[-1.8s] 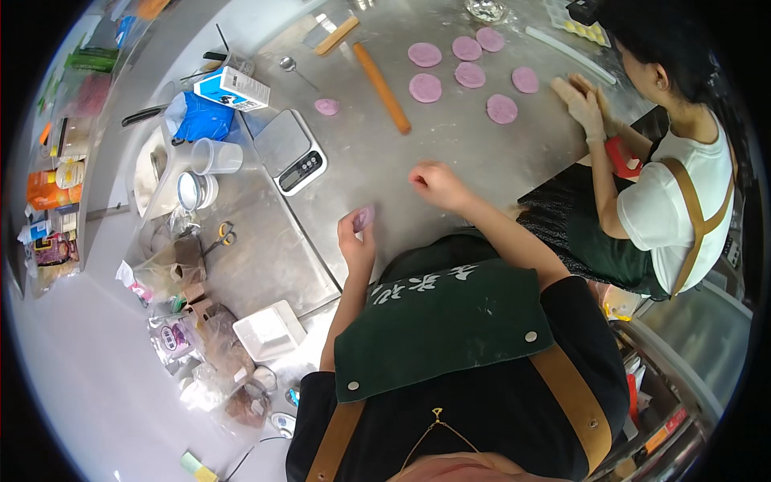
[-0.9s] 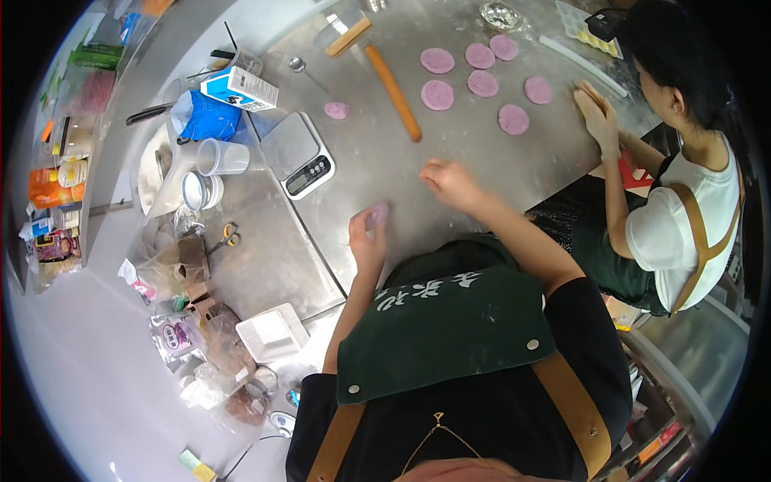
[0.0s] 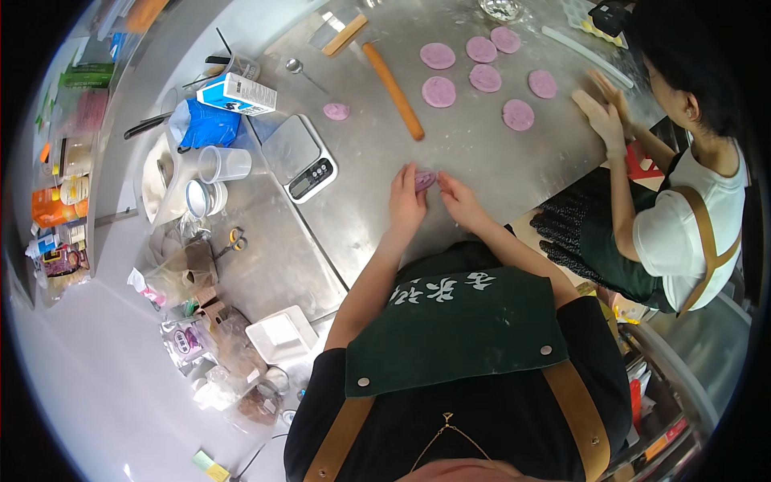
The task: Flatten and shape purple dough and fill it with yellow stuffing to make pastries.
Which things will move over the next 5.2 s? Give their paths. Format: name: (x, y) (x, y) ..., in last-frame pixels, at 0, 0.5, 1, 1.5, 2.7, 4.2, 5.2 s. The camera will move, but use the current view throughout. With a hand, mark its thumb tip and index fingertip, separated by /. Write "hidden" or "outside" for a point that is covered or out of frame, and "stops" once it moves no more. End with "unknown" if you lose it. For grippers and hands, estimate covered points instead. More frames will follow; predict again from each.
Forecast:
left hand: (419, 187)/(412, 162) (418, 198)/(404, 168) (416, 207)/(405, 173) (421, 207)/(416, 179) (428, 211)/(418, 182) (422, 210)/(412, 180) (414, 204)/(413, 177)
right hand: (442, 191)/(437, 170) (439, 189)/(433, 167) (443, 193)/(433, 167) (437, 204)/(425, 181) (437, 207)/(424, 181) (432, 209)/(420, 180) (433, 200)/(418, 177)

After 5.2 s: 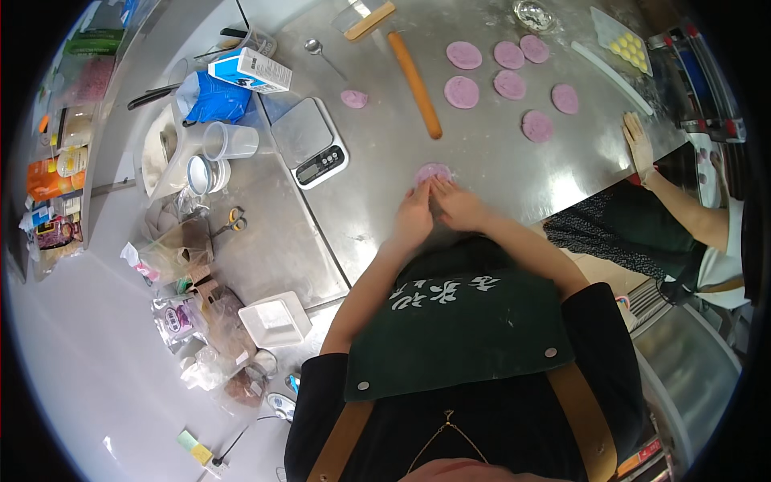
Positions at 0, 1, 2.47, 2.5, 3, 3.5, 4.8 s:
wooden rolling pin: (416, 84) (487, 144) (475, 200) (476, 199) (478, 201) (482, 204) (453, 200)
left hand: (423, 203)/(425, 176) (418, 172)/(407, 163) (422, 171)/(418, 170) (422, 170)/(418, 170) (425, 174)/(410, 151) (433, 164)/(423, 148) (437, 139)/(439, 119)
right hand: (442, 201)/(430, 177) (497, 194)/(501, 182) (490, 240)/(499, 230) (490, 240)/(498, 229) (490, 240)/(500, 229) (492, 245)/(501, 234) (469, 245)/(482, 232)

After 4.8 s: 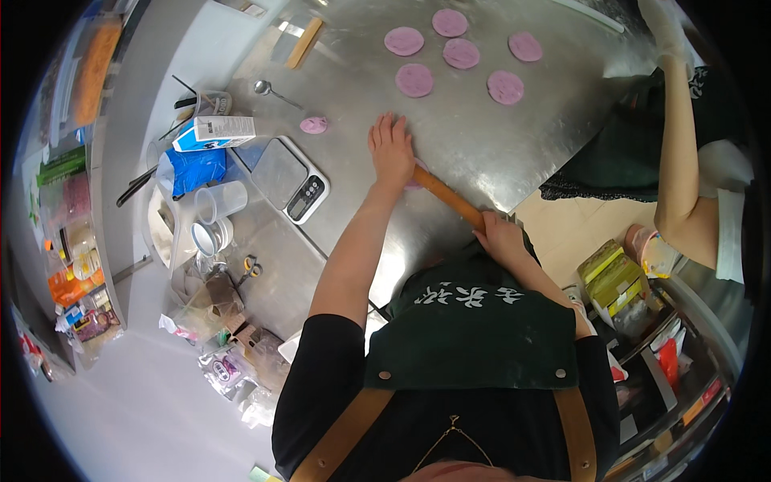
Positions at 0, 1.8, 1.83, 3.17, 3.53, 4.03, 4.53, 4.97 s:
wooden rolling pin: (441, 192) (500, 176) (497, 176) (446, 197) (449, 193) (443, 195) (435, 192) (439, 203)
left hand: (408, 134)/(402, 114) (410, 163)/(401, 155) (410, 166)/(400, 159) (416, 142)/(408, 117) (426, 130)/(415, 102) (388, 149)/(371, 133) (382, 138)/(369, 123) (406, 147)/(391, 127)
right hand: (475, 229)/(485, 212) (510, 217)/(521, 187) (508, 217)/(517, 187) (475, 236)/(472, 212) (475, 234)/(475, 208) (485, 230)/(471, 207) (479, 226)/(466, 200) (481, 232)/(459, 217)

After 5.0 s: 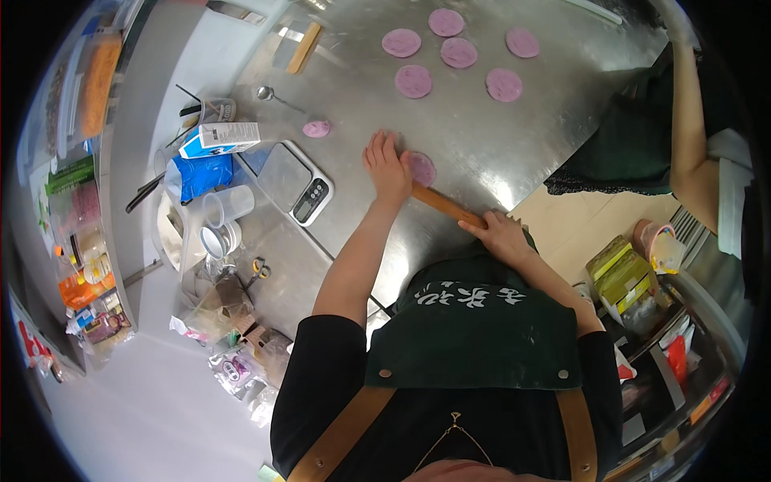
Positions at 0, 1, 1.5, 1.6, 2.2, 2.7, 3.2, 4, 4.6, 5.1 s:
purple dough piece: (418, 170) (413, 170) (405, 139) (405, 74) (395, 7) stops
purple dough piece: (317, 129) (317, 129) (317, 129) (317, 129) (318, 129) (319, 128) (378, 190) (386, 207) (375, 230) (378, 238)
wooden rolling pin: (441, 202) (491, 152) (495, 149) (495, 146) (490, 148) (490, 149) (408, 131) (348, 107) stops
left hand: (407, 148)/(392, 129) (400, 164)/(395, 160) (396, 136)/(392, 127) (397, 70)/(392, 63) (316, 113)/(297, 109) (330, 127)/(312, 121) (388, 184)/(376, 177) (396, 209)/(380, 202) (384, 222)/(367, 217) (387, 227)/(372, 221)
right hand: (485, 231)/(462, 216) (504, 190)/(505, 168) (508, 189)/(510, 168) (507, 190)/(510, 170) (508, 193)/(510, 174) (511, 189)/(512, 170) (451, 160)/(449, 134) (443, 108)/(441, 102) (435, 202)/(419, 173) (441, 212)/(419, 186)

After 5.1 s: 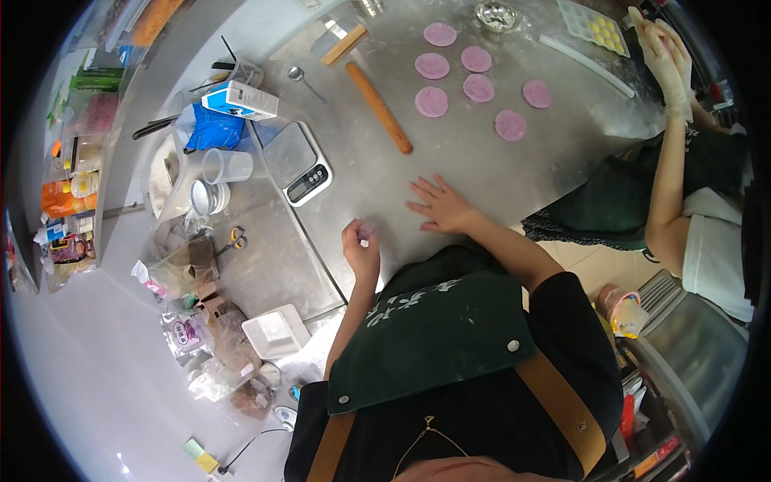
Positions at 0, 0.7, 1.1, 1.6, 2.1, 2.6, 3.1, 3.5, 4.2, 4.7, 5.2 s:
purple dough piece: (365, 231) (418, 183) (417, 182) (420, 188) (419, 185) stops
left hand: (372, 228)/(360, 218) (423, 184)/(410, 166) (409, 198)/(404, 167) (415, 205)/(405, 175) (417, 197)/(410, 171) (414, 185)/(411, 172) (415, 212)/(415, 186) (417, 211)/(415, 184) (419, 214)/(413, 186) stops
right hand: (425, 227)/(411, 198) (442, 199)/(441, 177) (430, 193)/(433, 170) (431, 193)/(432, 167) (432, 196)/(428, 169) (434, 200)/(428, 171) (434, 212)/(423, 189) (433, 210)/(423, 185) (430, 214)/(419, 187) (432, 222)/(424, 193) (429, 220)/(419, 188)

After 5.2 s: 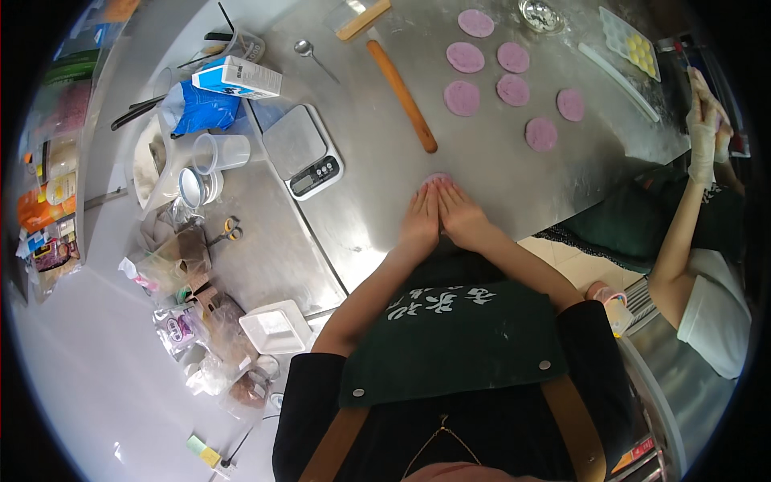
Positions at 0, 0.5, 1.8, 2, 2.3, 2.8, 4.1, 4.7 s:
purple dough piece: (437, 182) (436, 181) (443, 197) (433, 202) (447, 184) (448, 189) (443, 181) (435, 180)
wooden rolling pin: (402, 95) (402, 95) (399, 84) (407, 98) (489, 163) (471, 199) (503, 202) (477, 211)
left hand: (435, 217)/(430, 185) (430, 213)/(425, 180) (434, 193)/(431, 185) (429, 193)/(430, 180) (432, 174)/(436, 158) (454, 139)/(453, 120) (436, 169)/(429, 160) (420, 169)/(409, 159)
right hand: (444, 221)/(436, 188) (439, 220)/(435, 184) (405, 114)/(416, 101) (420, 120)/(427, 115) (496, 197)/(505, 184) (488, 236)/(499, 217) (502, 238)/(515, 217) (488, 244)/(497, 219)

